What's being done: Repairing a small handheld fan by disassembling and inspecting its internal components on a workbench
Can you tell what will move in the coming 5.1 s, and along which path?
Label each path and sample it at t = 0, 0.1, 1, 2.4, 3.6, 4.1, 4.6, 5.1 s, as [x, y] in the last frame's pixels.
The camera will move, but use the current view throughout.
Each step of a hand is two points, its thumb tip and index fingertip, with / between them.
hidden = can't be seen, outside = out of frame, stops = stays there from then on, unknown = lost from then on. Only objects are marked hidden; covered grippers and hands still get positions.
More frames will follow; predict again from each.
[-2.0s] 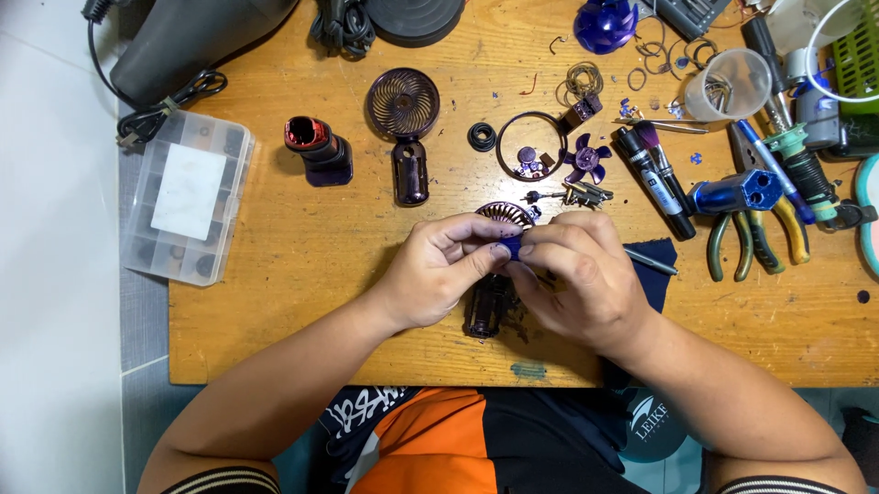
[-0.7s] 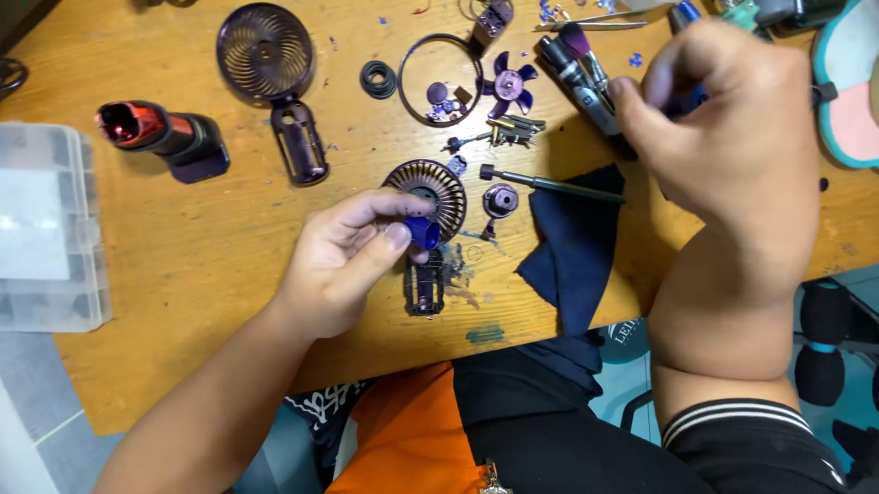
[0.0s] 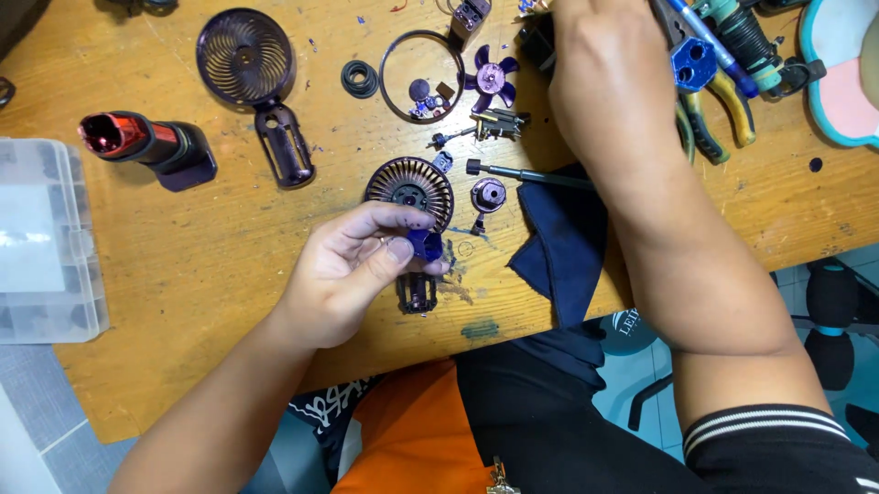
blue cylindrical motor casing: [426, 244] [424, 241] [403, 205] [389, 202] stops
metal tweezers: hidden hidden [482, 231] [475, 125] [479, 136] [514, 113] [490, 156] [493, 165]
left hand: [406, 250]/[426, 224] [404, 247]/[423, 222] [389, 213]/[405, 180] [369, 211]/[384, 178] [370, 216]/[381, 182] [363, 212]/[378, 183] stops
right hand: [612, 61]/[577, 4] [600, 53]/outside [467, 233]/[478, 221] [498, 117]/[501, 110] [487, 141]/[493, 129] [538, 127]/[523, 102] [498, 171]/[505, 166] [515, 167]/[475, 149]

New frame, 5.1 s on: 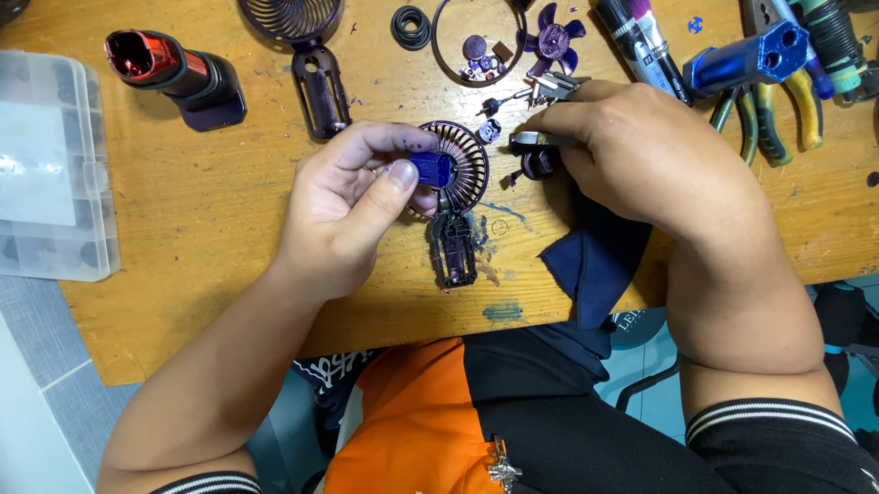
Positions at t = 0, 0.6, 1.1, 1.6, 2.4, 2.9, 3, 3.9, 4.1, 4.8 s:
blue cylindrical motor casing: [431, 169] [425, 143] [404, 110] [420, 88] stops
metal tweezers: [543, 140] [580, 91] [574, 110] [558, 138] [501, 139] [514, 132] [525, 146] [588, 101] [579, 145] [598, 205]
left hand: [410, 172]/[427, 144] [412, 161]/[417, 109] [400, 123]/[403, 75] [420, 107]/[422, 91] [454, 177]/[455, 155] [466, 191]/[468, 161] [470, 195]/[483, 145] [467, 185]/[483, 161] [462, 182]/[466, 147] [451, 178]/[464, 146]
right hand: [565, 145]/[524, 121] [591, 117]/[608, 110] [574, 132]/[592, 126] [565, 157]/[560, 120] [504, 158]/[495, 124] [510, 153]/[504, 124] [505, 163]/[504, 137] [599, 125]/[593, 99] [583, 165]/[598, 146] [581, 137]/[581, 125]

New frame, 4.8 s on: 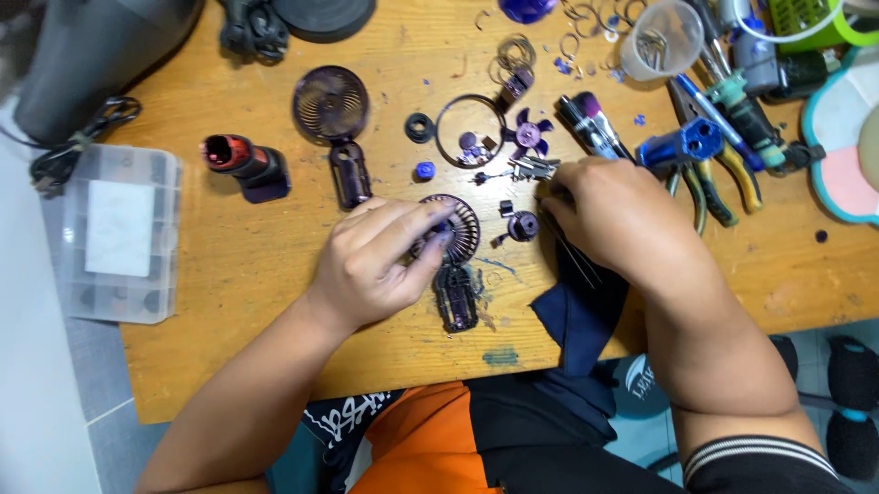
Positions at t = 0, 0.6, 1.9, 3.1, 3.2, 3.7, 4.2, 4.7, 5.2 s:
grey pen-shaped precision tool: hidden hidden hidden hidden hidden [498, 286] [502, 231] [498, 219] [541, 214]
bunch of metal tool bits: [533, 169] [531, 172] [528, 165] [527, 183] [522, 190] stops
left hand: [446, 234]/[454, 210] [447, 236]/[452, 209] [450, 244]/[451, 221] [443, 239]/[454, 212] [440, 239]/[453, 214] [500, 318]/[489, 279] [478, 271]/[473, 262] [465, 261]/[458, 243] [466, 260]/[470, 216]
right hand: [555, 204]/[556, 195] [560, 189]/[571, 180] [547, 175]/[558, 164] [557, 169]/[573, 161] [561, 155]/[575, 146] [554, 253]/[557, 245] [582, 186]/[587, 177] [561, 176]/[562, 159] [548, 181]/[593, 110]

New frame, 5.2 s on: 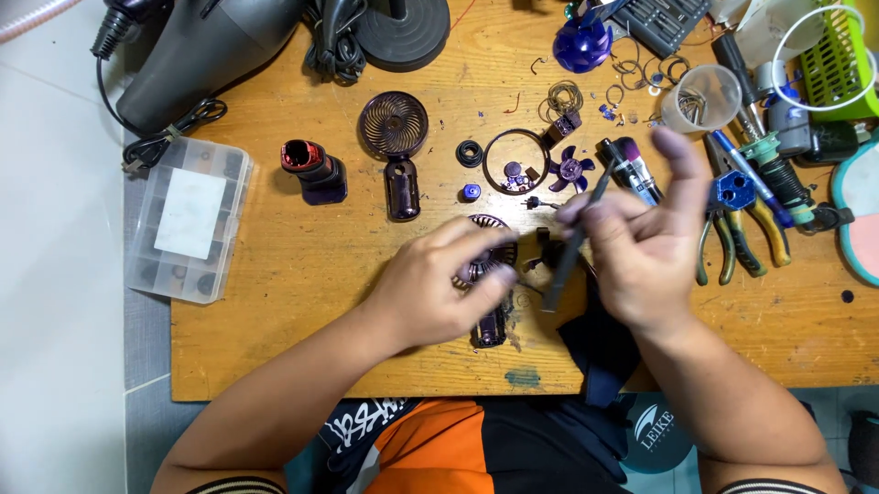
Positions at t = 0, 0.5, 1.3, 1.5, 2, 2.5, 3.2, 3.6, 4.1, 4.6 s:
grey pen-shaped precision tool: [575, 242] [626, 249] [597, 273] [597, 271] [599, 259] [595, 258] [594, 261] [602, 266] stops
small blue and dark motor component: hidden [474, 218] [483, 238] stops
left hand: [507, 274]/[512, 235] [482, 237]/[480, 208] [488, 247]/[479, 236] [488, 249]/[479, 237] [488, 246]/[480, 240] [484, 244]/[480, 242] [487, 244]/[481, 243] [490, 246]/[483, 248] stops
right hand: [590, 209]/[638, 150] [573, 227]/[563, 189] [530, 264]/[529, 245] [530, 264]/[531, 244] [529, 256]/[532, 240] [526, 244]/[527, 239] stops

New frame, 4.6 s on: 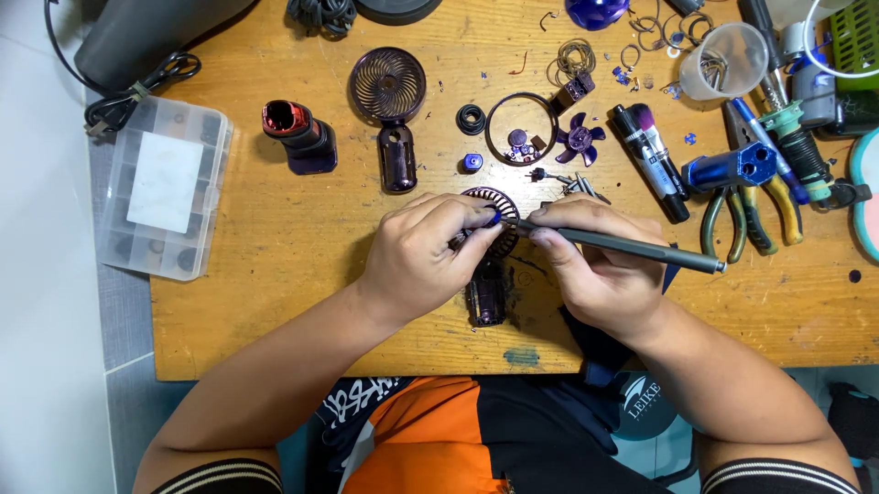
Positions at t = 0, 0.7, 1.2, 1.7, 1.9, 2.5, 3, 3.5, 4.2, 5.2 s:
grey pen-shaped precision tool: [618, 243] [622, 239] [620, 247] [625, 249] [622, 250] [617, 257] [621, 252] [623, 258] [590, 233] [565, 158]
left hand: [496, 222]/[487, 222] [497, 228]/[489, 227] [497, 228]/[490, 227] [502, 230]/[491, 230] [500, 230]/[490, 227] [499, 228]/[495, 215] [502, 231]/[501, 215] [491, 228]/[500, 221] [503, 235]/[511, 226] [491, 219]/[481, 201]
right hand: [537, 225]/[534, 218] [530, 230]/[541, 224] [529, 232]/[536, 224] [532, 231]/[545, 229] [531, 232]/[540, 224] [533, 235]/[538, 222] [538, 233]/[541, 220] [540, 238]/[537, 225] [520, 231]/[531, 199] [549, 155]/[554, 144]

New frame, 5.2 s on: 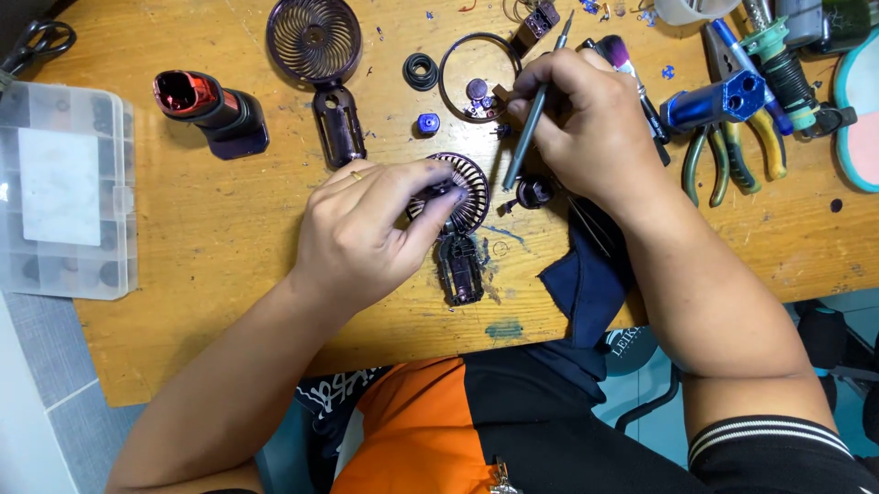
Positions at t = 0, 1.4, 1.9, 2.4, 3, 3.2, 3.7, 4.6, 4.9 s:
grey pen-shaped precision tool: [536, 107] [566, 127] [550, 149] [560, 137] [602, 111] [616, 108] [564, 132] [601, 139] [573, 135]
small blue and dark motor component: [446, 185] [448, 173] [451, 176] [450, 177] [452, 179] [451, 180] [450, 180] [475, 93] [478, 88]
left hand: [458, 190]/[444, 170] [454, 180]/[447, 149] [455, 182]/[450, 154] [458, 186]/[449, 156] [459, 187]/[450, 161] [459, 187]/[449, 161] [457, 187]/[447, 161] [475, 114]/[465, 95] [462, 94]/[470, 84]
right hand: [518, 105]/[523, 91] [545, 132]/[550, 111] [542, 162]/[545, 133] [542, 145]/[550, 126] [561, 119]/[586, 89] [568, 107]/[602, 84] [557, 112]/[565, 99] [580, 124]/[591, 111] [556, 129]/[564, 116]

